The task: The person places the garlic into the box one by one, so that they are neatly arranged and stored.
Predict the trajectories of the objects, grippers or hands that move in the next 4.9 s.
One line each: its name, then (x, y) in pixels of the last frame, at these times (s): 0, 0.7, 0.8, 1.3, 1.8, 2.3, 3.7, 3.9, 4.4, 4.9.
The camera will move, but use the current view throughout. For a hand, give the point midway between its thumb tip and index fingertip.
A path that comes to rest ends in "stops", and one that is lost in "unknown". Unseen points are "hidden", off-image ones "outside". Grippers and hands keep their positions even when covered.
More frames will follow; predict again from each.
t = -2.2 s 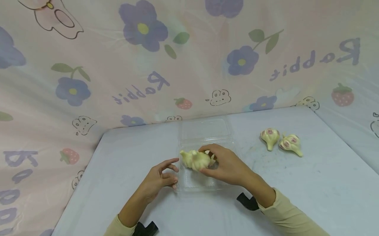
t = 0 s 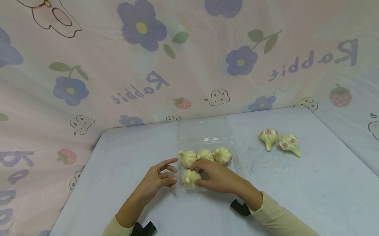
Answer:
garlic bulb: (290, 144) (290, 144) (290, 144) (290, 144) (290, 144) (290, 144) (298, 142) (299, 142) (286, 148) (281, 152)
right hand: (193, 178) (194, 177) (195, 176) (196, 176) (202, 172) (242, 154) (296, 138) (297, 140) (288, 145) (280, 150)

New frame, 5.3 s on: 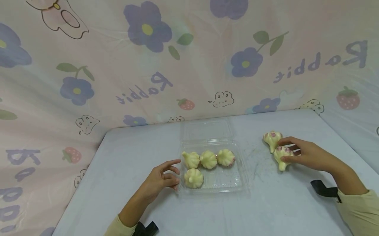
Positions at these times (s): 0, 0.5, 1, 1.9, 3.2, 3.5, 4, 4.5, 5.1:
garlic bulb: (283, 156) (276, 158) (270, 161) (267, 159) (259, 157) (259, 158) stops
right hand: (283, 153) (275, 151) (267, 152) (267, 162) (263, 159) (264, 159) (265, 163) stops

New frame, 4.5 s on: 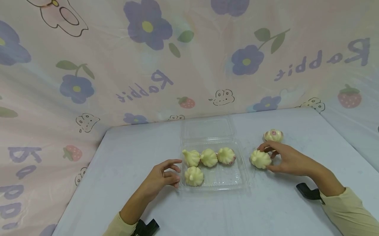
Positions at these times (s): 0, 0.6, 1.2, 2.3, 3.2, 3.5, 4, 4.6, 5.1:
garlic bulb: (261, 159) (259, 159) (261, 155) (266, 144) (261, 145) (258, 146) (255, 147) (246, 151) (237, 158)
right hand: (264, 161) (264, 162) (265, 158) (272, 147) (266, 147) (264, 148) (260, 150) (251, 154) (241, 160)

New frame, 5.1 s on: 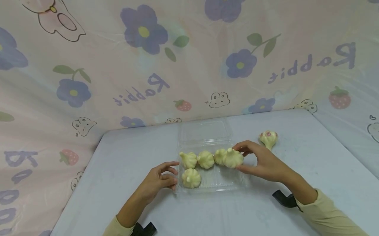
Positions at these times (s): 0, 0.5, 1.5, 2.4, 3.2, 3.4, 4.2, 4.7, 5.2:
garlic bulb: (233, 159) (226, 166) (214, 174) (211, 176) stops
right hand: (237, 160) (230, 168) (217, 177) (216, 178) (215, 176) (215, 175) (221, 172) (236, 160) (256, 145)

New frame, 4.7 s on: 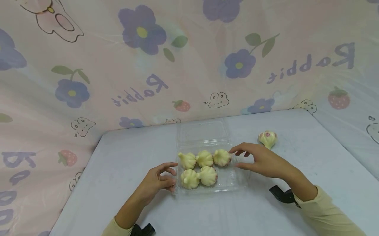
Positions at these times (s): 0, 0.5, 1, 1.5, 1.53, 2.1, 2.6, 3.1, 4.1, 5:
garlic bulb: (268, 139) (268, 139) (267, 139) (267, 139) (267, 139) (259, 146) (256, 148) (256, 147) (257, 148) (254, 153)
right hand: (235, 160) (255, 146) (270, 136) (271, 137) (271, 138) (262, 146) (258, 149) (258, 148) (269, 146) (258, 148)

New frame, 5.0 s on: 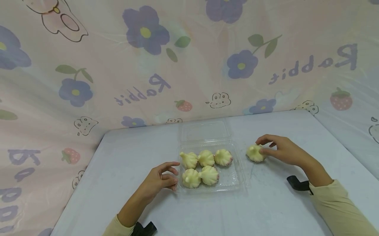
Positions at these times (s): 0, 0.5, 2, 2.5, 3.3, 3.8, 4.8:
garlic bulb: (256, 153) (255, 154) (255, 158) (252, 159) (255, 150) (258, 142) (255, 143)
right hand: (260, 148) (257, 154) (257, 159) (254, 160) (257, 152) (261, 145) (257, 145)

